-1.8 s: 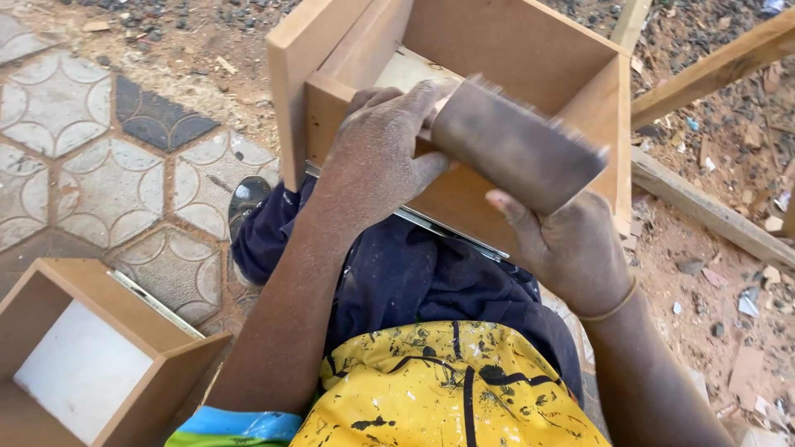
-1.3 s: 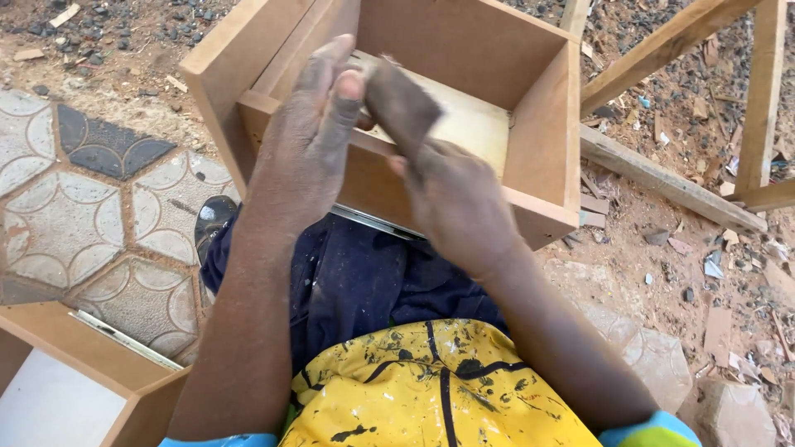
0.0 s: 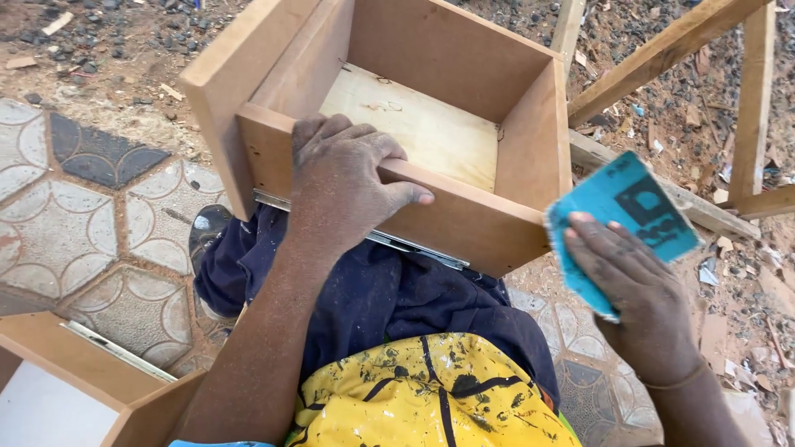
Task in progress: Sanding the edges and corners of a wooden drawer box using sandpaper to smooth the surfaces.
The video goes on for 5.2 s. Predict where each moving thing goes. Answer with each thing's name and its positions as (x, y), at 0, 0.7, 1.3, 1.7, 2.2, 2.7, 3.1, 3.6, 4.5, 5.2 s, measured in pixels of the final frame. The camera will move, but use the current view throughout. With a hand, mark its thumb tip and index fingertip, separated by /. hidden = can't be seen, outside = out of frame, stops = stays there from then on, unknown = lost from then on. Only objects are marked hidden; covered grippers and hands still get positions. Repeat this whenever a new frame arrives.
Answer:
light brown wooden drawer: (397, 124) (399, 118) (399, 116) (398, 119) (399, 128) (395, 124) (384, 124) (379, 125) (384, 126) (394, 121)
teal-backed sandpaper sheet: (621, 230) (625, 213) (638, 217) (514, 160) (660, 230) (647, 229) (573, 186) (570, 186) (545, 204) (451, 140)
left hand: (432, 196)/(399, 159) (434, 195)/(400, 157) (433, 197)/(401, 158) (431, 199)/(401, 157) (441, 197)/(402, 157) (449, 202)/(396, 166) (448, 202)/(395, 162) (441, 204)/(393, 167) (396, 187)/(381, 182) (238, 87)/(162, 43)
right hand: (576, 273)/(567, 236) (579, 258)/(561, 216) (598, 287)/(567, 220) (466, 240)/(444, 167) (623, 305)/(585, 229) (603, 294)/(567, 238) (532, 247)/(499, 209) (535, 250)/(498, 204) (495, 262)/(471, 196) (404, 202)/(376, 142)

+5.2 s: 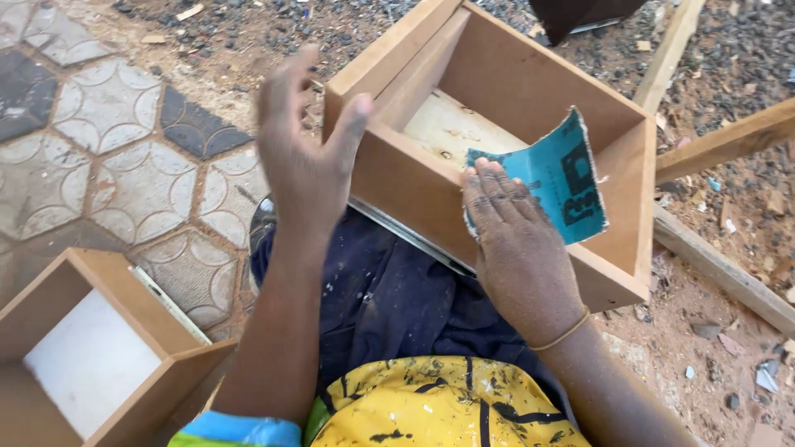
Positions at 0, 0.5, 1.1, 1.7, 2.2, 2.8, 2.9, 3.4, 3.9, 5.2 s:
teal-backed sandpaper sheet: (544, 184) (433, 119) (450, 103) (451, 114) (632, 224) (655, 249) (662, 252) (434, 122) (618, 249) (535, 162)
left hand: (367, 99)/(312, 49) (348, 149)/(355, 103) (354, 147)/(359, 101) (340, 152)/(340, 96) (344, 150)/(342, 97) (356, 157)/(361, 109) (355, 154)/(361, 113) (358, 154)/(366, 130) (344, 159)/(344, 103) (351, 156)/(349, 99)
right hand: (480, 232)/(469, 171) (385, 171)/(370, 113) (391, 135)/(374, 109) (392, 134)/(380, 118) (545, 239)/(537, 221) (581, 284)/(570, 238) (580, 278)/(576, 234) (392, 175)/(370, 123) (540, 273)/(541, 226) (484, 241)/(553, 115)

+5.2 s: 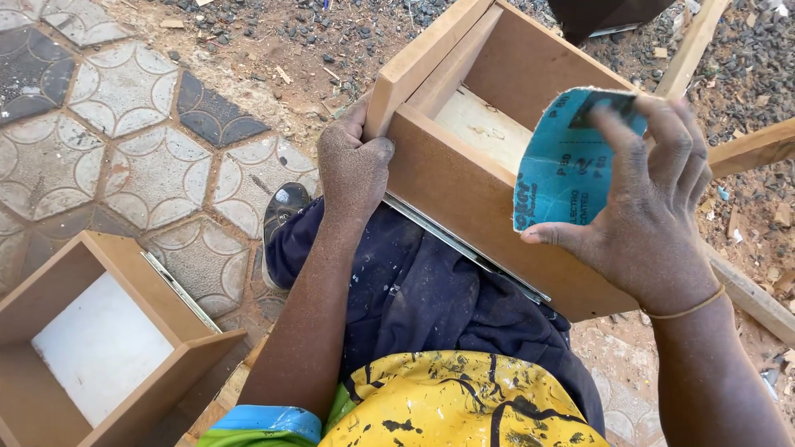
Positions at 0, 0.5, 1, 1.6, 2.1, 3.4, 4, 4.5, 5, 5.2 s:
teal-backed sandpaper sheet: (574, 161) (461, 95) (467, 121) (555, 172) (450, 119) (464, 114) (470, 113) (479, 112) (469, 110) (463, 115)
left hand: (381, 150)/(381, 93) (381, 151)/(381, 101) (383, 154)/(378, 99) (380, 152)/(380, 98) (371, 169)/(370, 118) (364, 178)/(355, 153) (442, 177)/(446, 146) (445, 182)/(446, 137) (434, 64)/(422, 26) (401, 103)/(420, 42)
right hand: (516, 240)/(595, 115) (406, 160)/(496, 32) (417, 153)/(488, 63) (499, 212)/(570, 128) (408, 150)/(458, 80) (444, 117)/(471, 76) (474, 103)/(470, 85) (472, 116)/(487, 80) (447, 134)/(476, 73) (439, 147)/(469, 77)

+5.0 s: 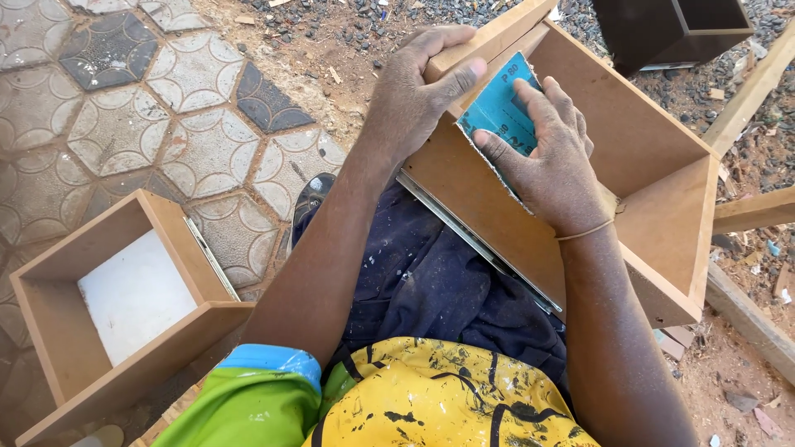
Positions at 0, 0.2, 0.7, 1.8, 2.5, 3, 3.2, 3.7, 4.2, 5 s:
light brown wooden drawer: (559, 168) (562, 163) (545, 168) (536, 171) (539, 162) (542, 157) (543, 151) (555, 161) (557, 161) (561, 153)
teal-backed sandpaper sheet: (503, 118) (496, 122) (534, 159) (480, 120) (488, 132) (474, 127) (550, 186) (489, 142) (499, 150) (506, 159)
left hand: (475, 68)/(469, 33) (438, 103)/(466, 48) (431, 113)/(455, 54) (430, 133)/(449, 64) (419, 144)/(451, 66) (419, 140)/(450, 67) (414, 144)/(455, 65) (423, 147)/(460, 72) (423, 145)/(462, 69) (418, 149)/(456, 71)
right hand: (478, 137)/(516, 85) (468, 148)/(508, 87) (539, 145)/(555, 139) (443, 123)/(460, 107) (446, 126)/(478, 131) (435, 121)/(457, 130) (510, 175)/(531, 184) (450, 134)/(478, 141) (454, 141)/(490, 145) (487, 136)/(475, 145)

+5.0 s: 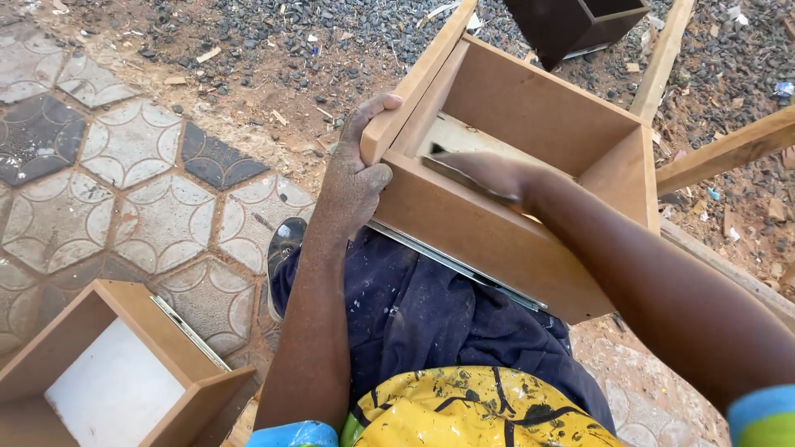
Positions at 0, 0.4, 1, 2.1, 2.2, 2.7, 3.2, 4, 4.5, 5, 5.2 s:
light brown wooden drawer: (509, 159) (506, 162) (509, 172) (508, 172) (506, 171) (503, 162) (505, 169) (489, 165) stops
teal-backed sandpaper sheet: (462, 171) (569, 236) (459, 188) (571, 220) (565, 217) (574, 204) (575, 208) (577, 179) (551, 186) stops
left hand: (378, 184)/(394, 106) (375, 189)/(392, 115) (372, 186)/(390, 108) (374, 176)/(385, 96) (363, 162)/(352, 103) (508, 243)/(511, 199) (459, 207)/(467, 166) (544, 239)/(557, 208) (415, 172)/(403, 119) (508, 206)/(493, 175) (505, 219)/(470, 180)
right hand: (439, 156)/(431, 163) (563, 220)/(551, 229) (425, 222)/(463, 152) (561, 220)/(569, 236) (553, 221)/(560, 219) (556, 216)/(567, 208) (550, 219)/(570, 195) (572, 164)/(565, 168) (526, 193)/(541, 176) (527, 194)/(545, 173) (525, 191)/(540, 177)

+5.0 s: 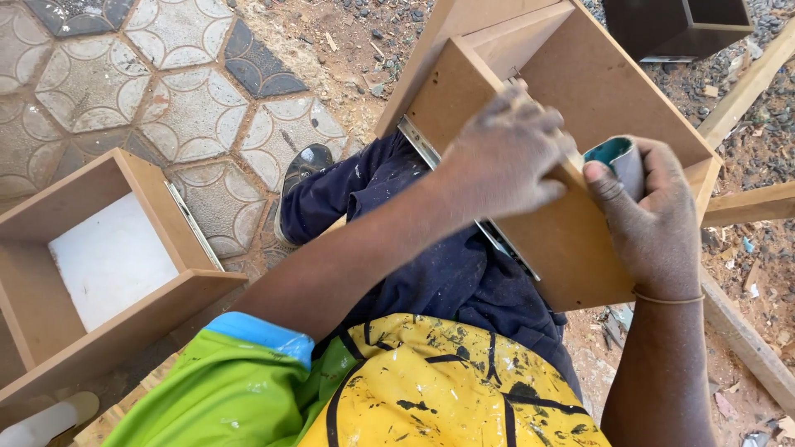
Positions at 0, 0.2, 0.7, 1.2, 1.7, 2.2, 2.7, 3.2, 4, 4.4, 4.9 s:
teal-backed sandpaper sheet: (615, 168) (612, 164) (687, 199) (666, 184) (637, 177) (634, 178) (628, 175) (568, 130) (485, 88) (483, 87) (487, 94)
left hand: (556, 181)/(551, 144) (546, 194)/(526, 141) (569, 194)/(582, 186) (518, 157)/(497, 112) (547, 203)/(538, 133) (506, 170)/(482, 90) (450, 42)/(434, 25) (413, 111)/(415, 63) (405, 118)/(415, 79) (407, 118)/(415, 81) (403, 119)/(413, 97)
right hand: (587, 167)/(611, 154) (586, 164)/(604, 157) (735, 150)/(676, 151) (669, 153)/(648, 155) (629, 161)/(622, 164) (621, 165)/(622, 167) (601, 174)/(625, 157) (537, 121)/(554, 123) (448, 74)/(473, 79) (442, 76)/(470, 73) (446, 87)/(475, 91)

